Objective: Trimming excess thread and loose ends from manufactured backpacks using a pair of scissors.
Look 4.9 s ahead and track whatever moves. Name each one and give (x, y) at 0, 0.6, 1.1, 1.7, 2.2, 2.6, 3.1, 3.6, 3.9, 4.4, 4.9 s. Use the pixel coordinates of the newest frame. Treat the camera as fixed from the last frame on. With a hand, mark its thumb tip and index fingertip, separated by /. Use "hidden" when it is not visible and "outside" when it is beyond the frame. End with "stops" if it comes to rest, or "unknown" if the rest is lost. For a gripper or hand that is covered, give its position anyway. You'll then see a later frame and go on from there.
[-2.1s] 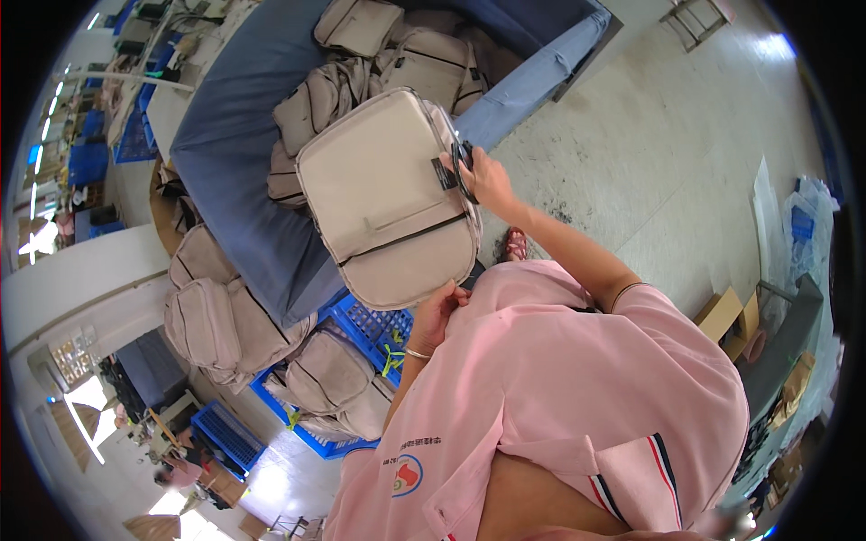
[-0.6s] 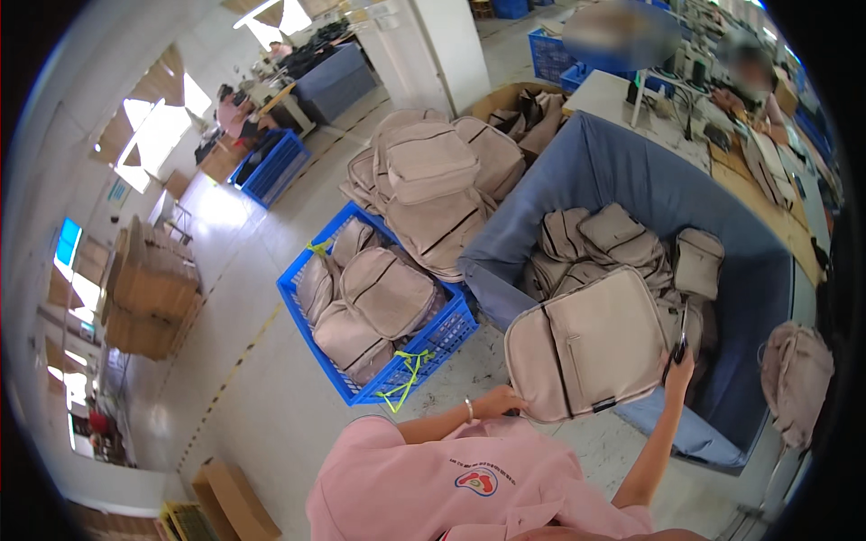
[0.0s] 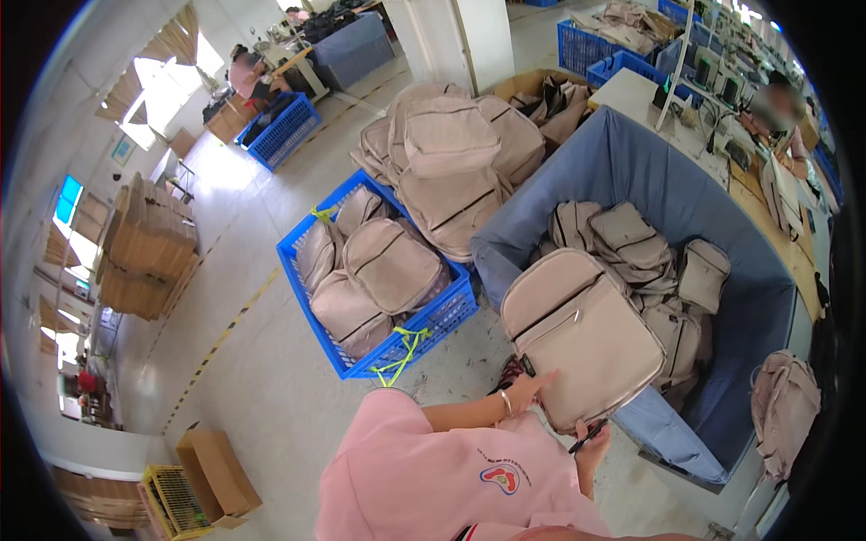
black-handled scissors: (593, 430) (620, 427) (594, 428) (595, 404) (603, 401) (597, 404) (603, 423) (619, 446) (643, 437) (670, 409) (661, 411)
beige backpack: (582, 338) (574, 329) (569, 341) (564, 337) (564, 337) (568, 339) (588, 348) (636, 327) (594, 396) (601, 403) (599, 357)
left hand: (552, 376)/(544, 381) (524, 312)/(524, 313) (523, 307)/(525, 309) (520, 307)/(525, 310) (519, 311)/(523, 315) (526, 312)/(523, 302) (600, 299)/(604, 285) (579, 289)/(595, 268) (524, 405)/(536, 405) (519, 448)/(530, 451) (539, 417)/(545, 426)
right hand: (580, 421)/(590, 428) (607, 420)/(605, 431) (584, 423)/(590, 437) (584, 401)/(591, 422) (590, 398)/(599, 420) (589, 398)/(591, 420) (611, 414)/(594, 416) (626, 437)/(600, 442) (649, 434)/(629, 414) (648, 406)/(647, 395) (647, 397)/(648, 406)

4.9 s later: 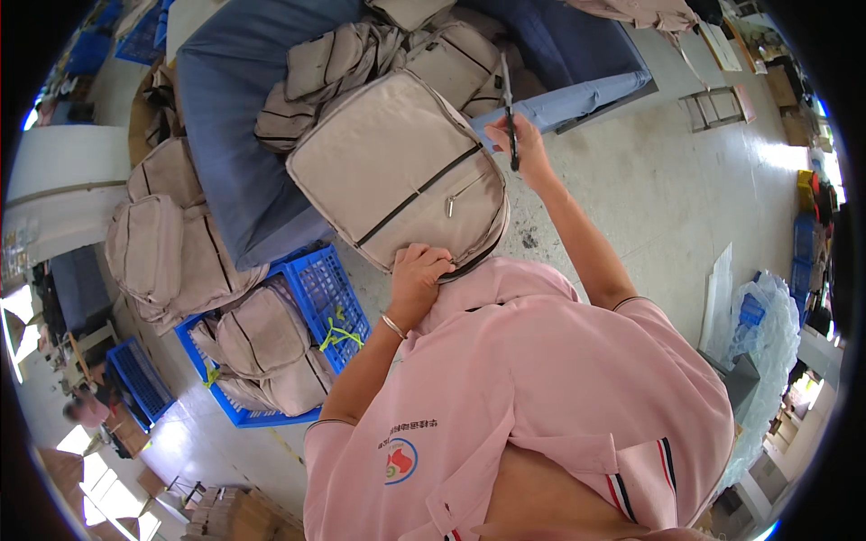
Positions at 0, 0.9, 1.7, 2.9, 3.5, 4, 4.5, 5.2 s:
black-handled scissors: (510, 119) (506, 171) (498, 164) (527, 163) (428, 165) (375, 150) (382, 156) (376, 159)
beige backpack: (399, 176) (404, 167) (404, 170) (330, 182) (335, 216) stops
left hand: (438, 271)/(451, 269) (442, 271)/(449, 267) (437, 271)/(447, 267) (273, 289)/(259, 275) (274, 146)/(277, 140) (283, 145)/(286, 141) (286, 145)/(289, 141) (292, 145)/(293, 141)
right hand: (483, 130)/(496, 131) (491, 183)/(520, 177) (482, 175)/(511, 178) (508, 166)/(511, 176) (423, 185)/(444, 165) (376, 173)/(402, 146) (380, 178)/(407, 157) (368, 179)/(401, 163)

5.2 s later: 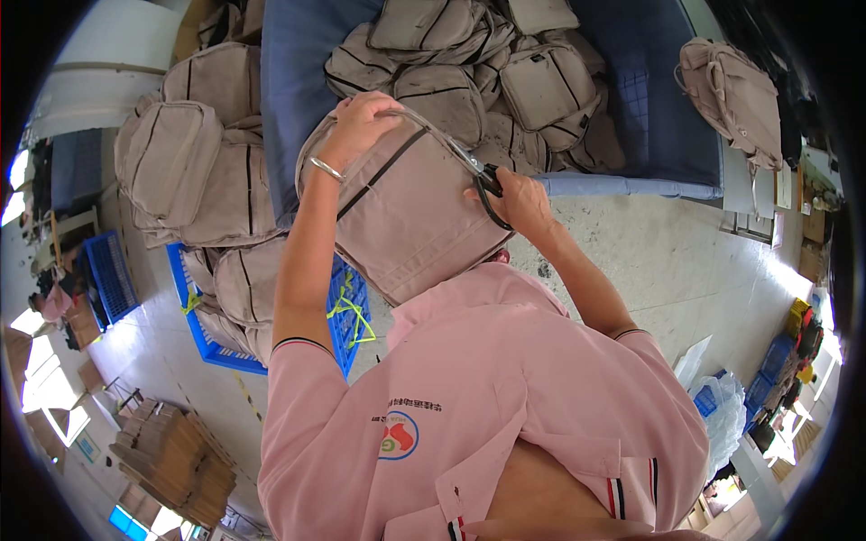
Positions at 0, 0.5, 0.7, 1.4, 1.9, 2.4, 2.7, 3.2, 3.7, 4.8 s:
black-handled scissors: (482, 176) (475, 167) (510, 171) (510, 222) (507, 254) (332, 319) (390, 245) (585, 144) (627, 170) (631, 140)
beige backpack: (406, 203) (407, 201) (409, 192) (399, 200) (374, 278) (280, 357) (287, 347) stops
beige backpack: (441, 101) (441, 101) (441, 101) (441, 101) (441, 101) (441, 101) (441, 101) (441, 101) (441, 101) (476, 75)
left hand: (398, 120)/(398, 114) (403, 110)/(402, 110) (365, 106)/(353, 94) (346, 231)/(358, 218) (338, 328)/(338, 310) (292, 415)/(290, 400) (299, 380)/(303, 381) (295, 174)/(283, 169) (426, 160)/(426, 173) (389, 141)/(383, 128)
right hand: (469, 194)/(503, 190) (464, 187)/(499, 180) (492, 169)/(515, 180) (497, 236)/(509, 228) (491, 284)/(499, 268) (345, 341)/(328, 326) (391, 264)/(384, 256) (578, 159)/(594, 161) (617, 179)/(626, 170) (621, 143)/(615, 145)

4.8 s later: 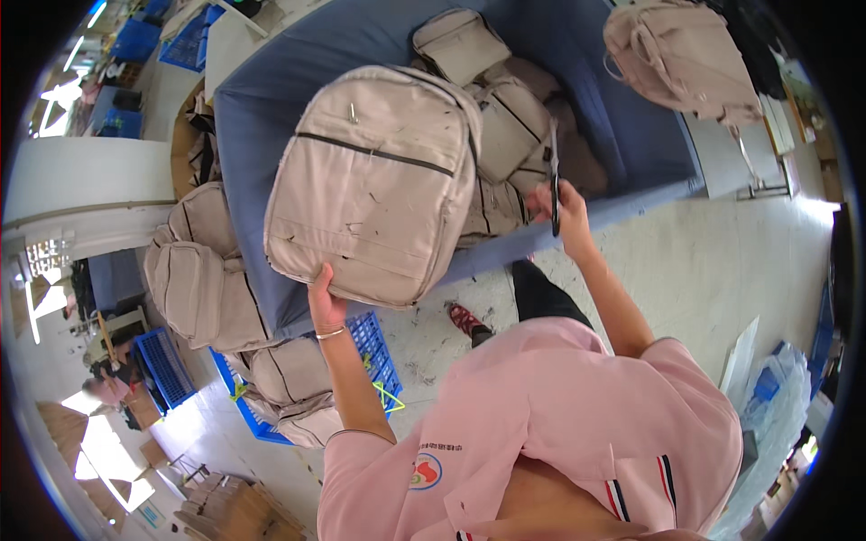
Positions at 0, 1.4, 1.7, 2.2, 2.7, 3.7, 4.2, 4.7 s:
black-handled scissors: (555, 180) (510, 263) (525, 261) (530, 315) (521, 304) (522, 299) (514, 292) (513, 285)
beige backpack: (374, 185) (431, 293) (443, 293) stops
left hand: (325, 264)/(325, 250) (442, 368)/(447, 359) (403, 361)/(404, 348) (405, 356)/(409, 348) (402, 359)/(408, 350) (406, 363)/(411, 353) stops
right hand: (541, 190)/(540, 192) (490, 283)/(510, 276) (504, 280)/(517, 271) (514, 332)/(545, 317) (507, 322)/(538, 313) (506, 318)/(535, 312) (498, 310)/(529, 306) (502, 300)/(530, 301)

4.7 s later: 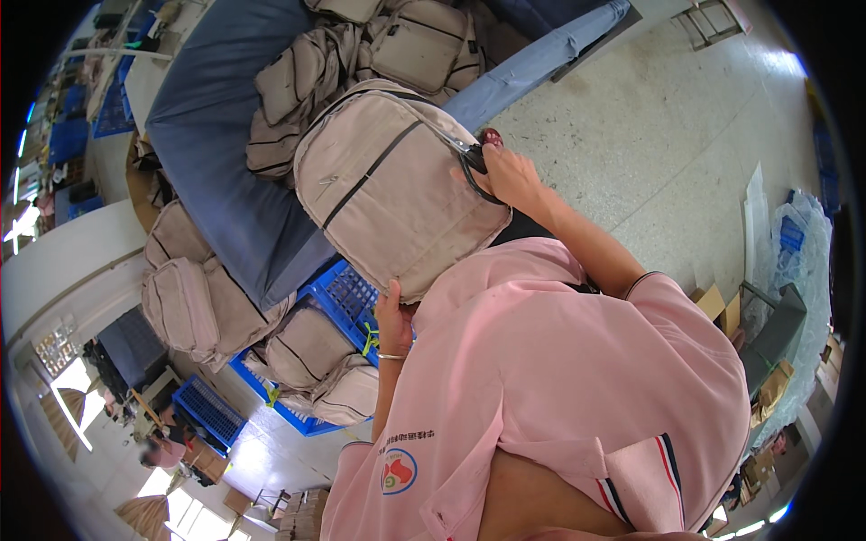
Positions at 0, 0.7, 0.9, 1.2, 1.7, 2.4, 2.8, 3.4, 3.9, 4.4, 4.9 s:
black-handled scissors: (465, 154) (462, 148) (459, 147) (484, 119) (481, 108) (413, 122) (398, 130) (392, 131) (385, 130) (374, 132) (473, 94)
beige backpack: (399, 189) (401, 189) (401, 190) (396, 195) (350, 242) (370, 193) (372, 192) (371, 192) (372, 191) (365, 191) (213, 250)
left hand: (393, 282)/(399, 274) (412, 284)/(394, 270) (414, 285)/(396, 271) (389, 295)/(378, 281) (227, 246)/(233, 234) (281, 151)/(283, 147) (281, 150)/(285, 148) (281, 152)/(285, 149) (281, 151)/(286, 150) (281, 153)/(286, 153) (134, 342)/(134, 330)
right hand: (458, 172)/(493, 167) (451, 165)/(487, 160) (448, 161)/(486, 156) (467, 132)/(494, 137) (469, 123)/(486, 129) (420, 144)/(435, 114) (406, 151)/(426, 123) (398, 153)/(419, 124) (391, 152)/(413, 122) (380, 155)/(401, 126) (455, 105)/(486, 112)

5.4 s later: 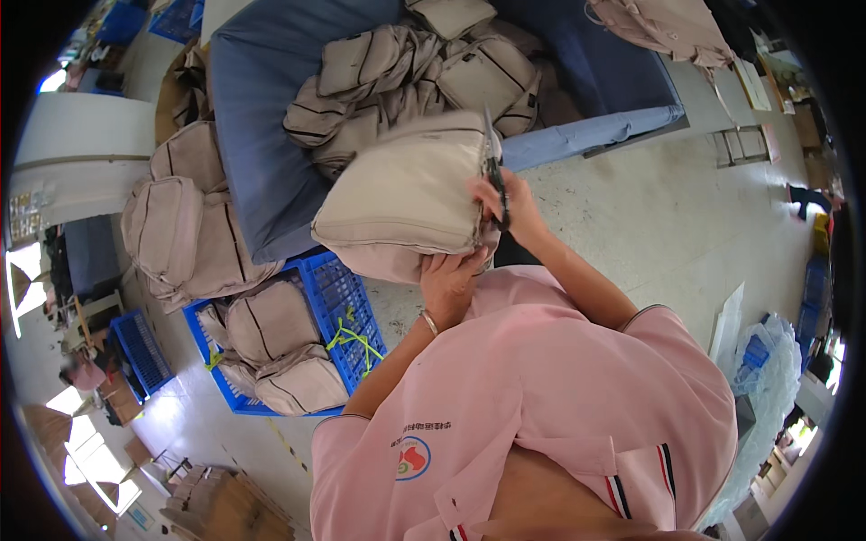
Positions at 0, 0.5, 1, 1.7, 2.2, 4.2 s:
black-handled scissors: (492, 170) (501, 177) (538, 143) (538, 174) (533, 174) (459, 151)
beige backpack: (409, 197) (418, 181) (445, 173) (446, 183) (445, 183) (416, 188)
left hand: (474, 269)/(484, 250) (423, 226)/(419, 217) (400, 217)/(396, 217) (410, 236)/(408, 226) (410, 236)/(408, 226) (398, 141)/(399, 138)
right hand: (474, 180)/(484, 193) (480, 199)/(496, 191) (519, 160)/(527, 156) (527, 187)/(558, 177) (527, 187)/(551, 184) (471, 172)/(484, 154)

